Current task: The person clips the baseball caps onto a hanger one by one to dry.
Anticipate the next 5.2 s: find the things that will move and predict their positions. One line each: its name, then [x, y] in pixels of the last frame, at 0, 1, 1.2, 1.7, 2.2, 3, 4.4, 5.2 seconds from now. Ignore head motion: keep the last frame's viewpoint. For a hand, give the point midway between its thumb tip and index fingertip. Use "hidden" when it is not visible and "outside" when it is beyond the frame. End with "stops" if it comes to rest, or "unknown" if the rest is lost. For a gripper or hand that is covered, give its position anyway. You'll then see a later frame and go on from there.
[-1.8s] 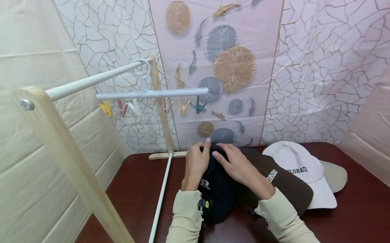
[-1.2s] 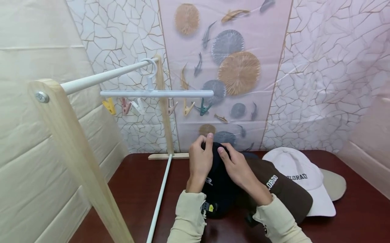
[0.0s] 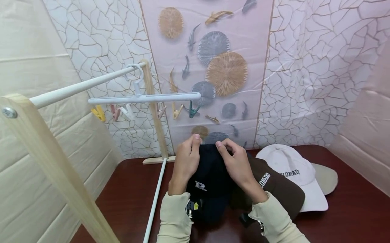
black cap with R logo: [210, 181] [218, 186] [216, 186] [213, 181] [212, 181] [210, 185] [208, 172] [217, 176]
left hand: [205, 140] [223, 155] [221, 154] [218, 146] [211, 144] [202, 144] [182, 132] [198, 131]
right hand: [220, 146] [227, 145] [227, 144] [228, 147] [226, 149] [214, 155] [200, 143] [208, 144]

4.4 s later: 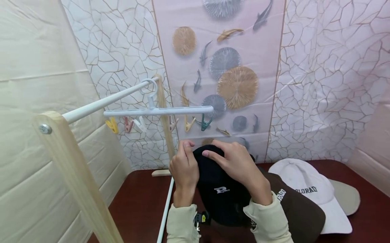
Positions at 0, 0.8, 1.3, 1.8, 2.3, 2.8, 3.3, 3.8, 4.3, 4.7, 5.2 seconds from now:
black cap with R logo: [221, 185] [229, 189] [228, 189] [226, 190] [225, 190] [222, 189] [222, 194] [214, 194] [209, 194] [207, 198] [210, 201]
pale blue hanger with colored clips: [158, 111] [158, 111] [158, 111] [158, 111] [158, 111] [159, 111] [156, 117] [154, 127] stops
left hand: [194, 143] [209, 143] [205, 135] [196, 133] [174, 124] [176, 117] [172, 122] [164, 133] [173, 138] [175, 135] [178, 136]
right hand: [212, 155] [220, 156] [218, 157] [218, 158] [216, 157] [213, 160] [209, 164] [204, 163] [199, 162] [193, 158] [194, 163]

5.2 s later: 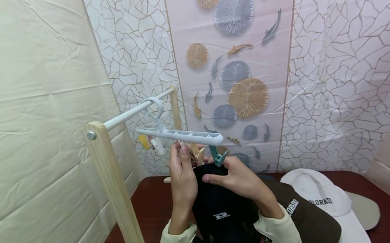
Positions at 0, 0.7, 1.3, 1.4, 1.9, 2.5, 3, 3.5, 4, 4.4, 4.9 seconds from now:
black cap with R logo: [222, 206] [214, 201] [211, 205] [210, 205] [209, 209] [208, 206] [206, 203] stops
right hand: [206, 168] [205, 163] [207, 169] [207, 170] [201, 174] [202, 165] [206, 161] [205, 156] [205, 150] stops

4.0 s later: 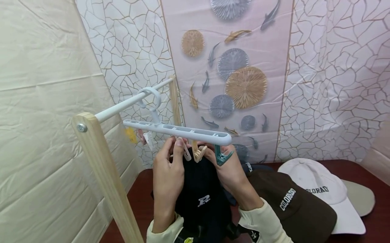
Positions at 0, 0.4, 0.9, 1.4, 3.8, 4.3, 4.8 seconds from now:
black cap with R logo: [202, 195] [202, 194] [201, 196] [201, 195] [184, 195] [161, 194] [161, 194]
brown Colorado cap: [288, 201] [288, 201] [288, 201] [288, 201] hidden [291, 202] [282, 206]
pale blue hanger with colored clips: [169, 130] [164, 131] [171, 132] [168, 130] [144, 130] stops
left hand: [188, 141] [188, 141] [184, 137] [187, 139] [191, 144] [198, 145] [201, 144]

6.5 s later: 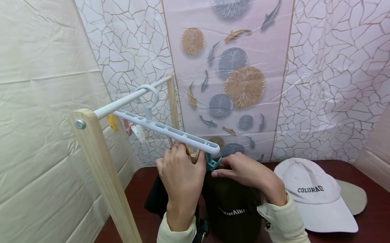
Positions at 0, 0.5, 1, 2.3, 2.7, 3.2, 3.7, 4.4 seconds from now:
brown Colorado cap: [232, 205] [230, 206] [234, 210] [220, 215] [208, 211] [208, 208] [204, 204] [202, 203]
left hand: [202, 151] [198, 153] [202, 153] [197, 157] [199, 154] [202, 154] [202, 153] [205, 152]
right hand: [222, 174] [221, 180] [224, 182] [212, 188] [212, 180] [213, 175] [211, 165] [209, 162]

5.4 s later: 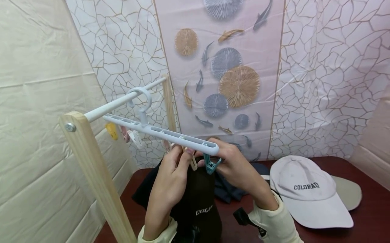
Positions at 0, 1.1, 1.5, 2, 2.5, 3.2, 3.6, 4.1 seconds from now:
brown Colorado cap: [198, 204] [194, 205] [192, 205] [191, 203] [186, 207] [175, 187] stops
pale blue hanger with colored clips: [152, 131] [152, 131] [149, 131] [148, 130] [148, 132] [143, 130] [131, 131] [131, 129]
left hand: [198, 147] [197, 154] [195, 155] [189, 156] [177, 159] [197, 160] [199, 149] [195, 143]
right hand: [202, 159] [202, 153] [200, 155] [201, 156] [203, 167] [211, 194] [212, 195] [212, 186]

